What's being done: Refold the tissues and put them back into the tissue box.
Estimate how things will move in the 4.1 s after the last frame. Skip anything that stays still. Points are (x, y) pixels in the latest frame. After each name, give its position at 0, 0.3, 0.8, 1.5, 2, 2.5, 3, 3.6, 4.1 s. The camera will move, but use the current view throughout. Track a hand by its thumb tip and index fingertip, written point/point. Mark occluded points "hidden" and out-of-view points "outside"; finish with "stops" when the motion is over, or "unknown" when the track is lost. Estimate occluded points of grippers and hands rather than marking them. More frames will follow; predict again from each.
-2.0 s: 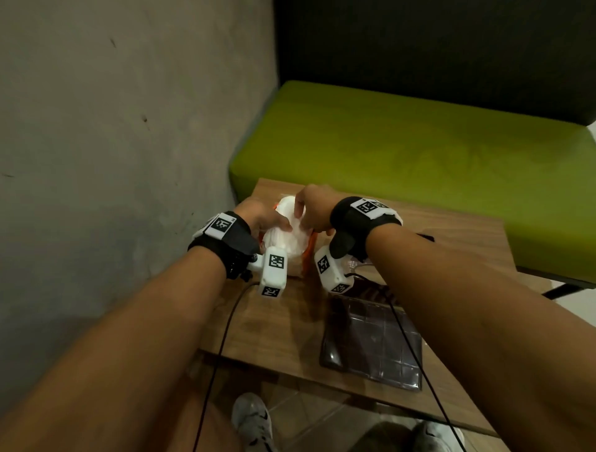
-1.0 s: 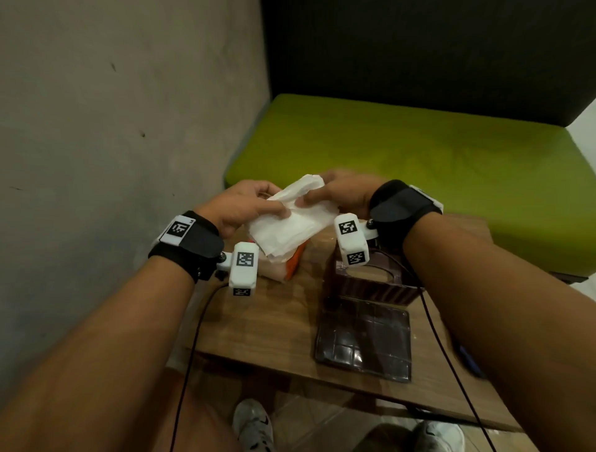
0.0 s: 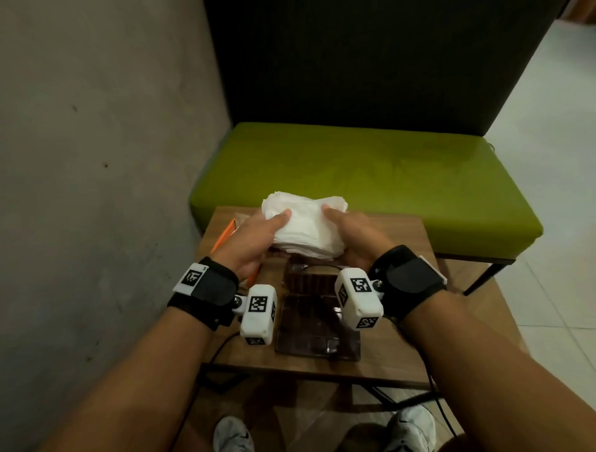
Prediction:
stack of white tissues: (305, 224) (323, 217) (310, 226) (319, 244) (319, 249) (314, 262) (316, 236) (323, 224) (342, 230)
left hand: (289, 214)/(294, 212) (286, 204)/(291, 227) (291, 210)/(294, 211) (311, 214)/(317, 222) (315, 222)/(321, 235) (324, 234)/(329, 245) (306, 207)/(314, 221) (306, 213)/(306, 215) (324, 225)/(312, 227)
right hand: (323, 209)/(319, 219) (339, 219)/(342, 218) (328, 242)/(332, 240) (329, 219)/(321, 229) (330, 201)/(332, 218) (317, 209)/(314, 237) (347, 196)/(334, 224) (349, 195)/(333, 221) (371, 212)/(364, 226)

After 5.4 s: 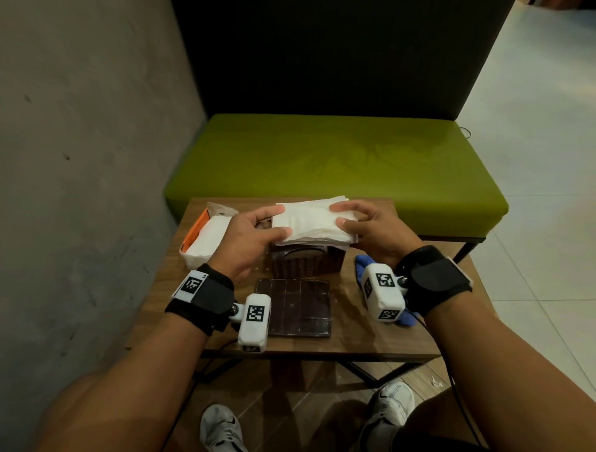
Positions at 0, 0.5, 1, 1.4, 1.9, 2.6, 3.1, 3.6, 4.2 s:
stack of white tissues: (314, 222) (305, 231) (301, 231) (301, 233) (295, 234) (293, 236) (293, 238) stops
left hand: (287, 234)/(284, 210) (285, 246)/(277, 222) (282, 241)/(277, 221) (277, 243)/(275, 222) (275, 248)/(273, 223) (274, 242)/(274, 225) (277, 251)/(278, 231) (274, 254)/(276, 241) (276, 253)/(279, 236)
right hand: (336, 224)/(330, 212) (327, 235)/(318, 215) (326, 234)/(318, 218) (326, 222)/(319, 220) (327, 228)/(314, 221) (328, 230)/(318, 227) (320, 233)/(314, 238) (324, 240)/(316, 245) (325, 241)/(317, 243)

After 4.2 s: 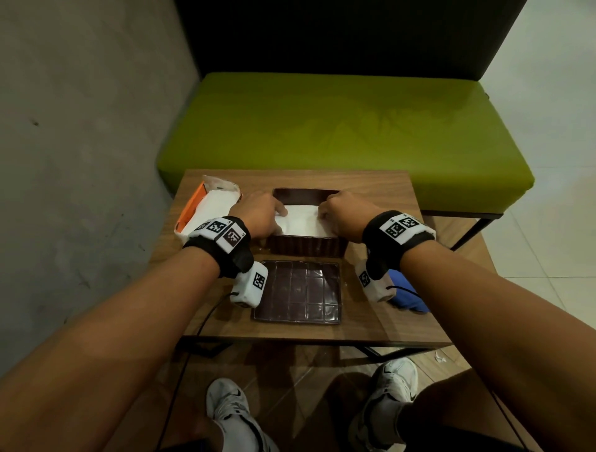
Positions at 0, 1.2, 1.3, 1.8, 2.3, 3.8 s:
stack of white tissues: (304, 221) hidden hidden (271, 224) (271, 224) hidden
stack of white tissues: (212, 208) (204, 217) (205, 219) (202, 210) (195, 175) (303, 220)
left hand: (281, 232)/(284, 213) (203, 233)/(188, 226) (204, 232)/(190, 227) (208, 229)/(194, 222) (173, 186)/(172, 190) (291, 173)/(293, 180)
right hand: (335, 219)/(326, 221) (214, 218)/(194, 195) (212, 217)/(194, 200) (224, 202)/(213, 193) (214, 183)/(218, 172) (306, 168)/(297, 190)

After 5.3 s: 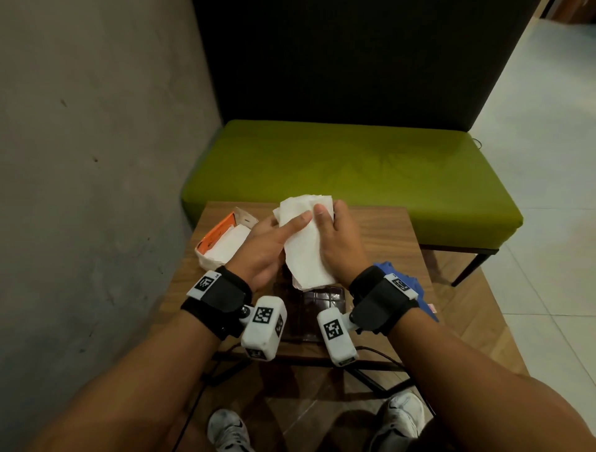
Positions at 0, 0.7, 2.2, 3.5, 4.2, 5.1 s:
left hand: (307, 213)/(308, 213) (283, 208)/(290, 211) (289, 243)/(289, 221) (302, 221)/(310, 220) (290, 224)/(298, 222) (292, 222)/(296, 222)
right hand: (319, 205)/(319, 216) (303, 212)/(304, 225) (331, 234)/(332, 217) (315, 211)/(308, 216) (316, 219)/(319, 232) (341, 214)/(323, 222)

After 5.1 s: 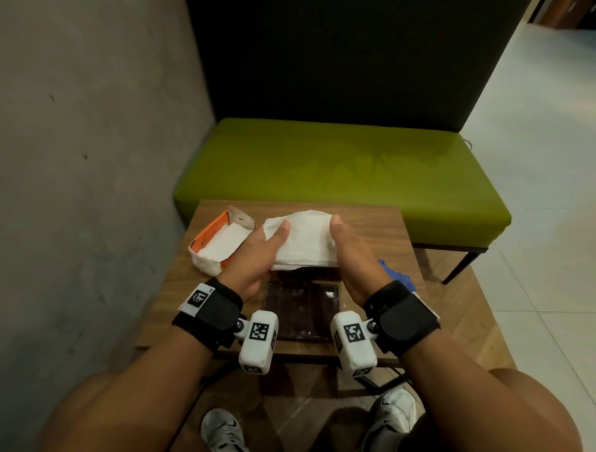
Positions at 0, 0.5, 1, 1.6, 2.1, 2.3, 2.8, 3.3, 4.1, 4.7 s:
stack of white tissues: (303, 240) (311, 238) (308, 231) (310, 230) (310, 239) (309, 241) (312, 242) (309, 243) (294, 233) (294, 233)
stack of white tissues: (223, 242) (223, 242) (223, 242) (223, 242) (223, 242) (223, 242) (223, 242) (223, 242) (218, 239) (212, 236)
left hand: (286, 220)/(290, 220) (280, 228)/(261, 225) (277, 233)/(288, 228) (289, 241)/(281, 220) (286, 247)/(289, 228) (293, 252)/(293, 234) (294, 255)/(294, 234) (291, 247)/(288, 229) (222, 255)/(213, 244) (218, 254)/(208, 240)
right hand: (335, 212)/(317, 220) (341, 227)/(344, 220) (339, 223)/(346, 223) (340, 238)/(332, 229) (339, 239)/(330, 233) (336, 243)/(327, 236) (332, 257)/(334, 240) (324, 250)/(333, 232) (229, 236)/(215, 225) (233, 233)/(226, 228)

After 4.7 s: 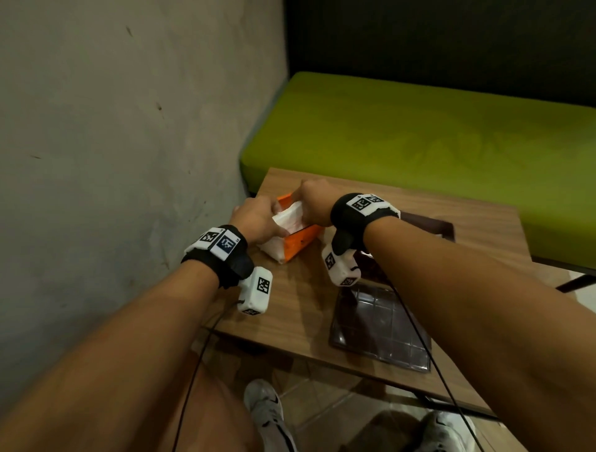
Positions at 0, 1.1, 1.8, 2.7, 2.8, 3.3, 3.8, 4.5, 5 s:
stack of white tissues: (290, 219) (354, 190) (454, 233) (454, 250) (451, 253) (471, 242) (466, 242) (447, 252) (450, 255)
left hand: (288, 237)/(279, 219) (325, 166)/(325, 176) (430, 206)/(425, 207) (410, 200)/(396, 201) (410, 204)/(400, 206) (407, 223)/(392, 248) (390, 226)/(387, 224) (376, 205)/(369, 200) (381, 206)/(379, 216)
right hand: (307, 214)/(298, 207) (350, 189)/(352, 188) (431, 200)/(417, 207) (438, 215)/(416, 219) (436, 217)/(415, 220) (453, 209)/(429, 221) (450, 211)/(437, 222) (440, 214)/(422, 229) (441, 217)/(427, 227)

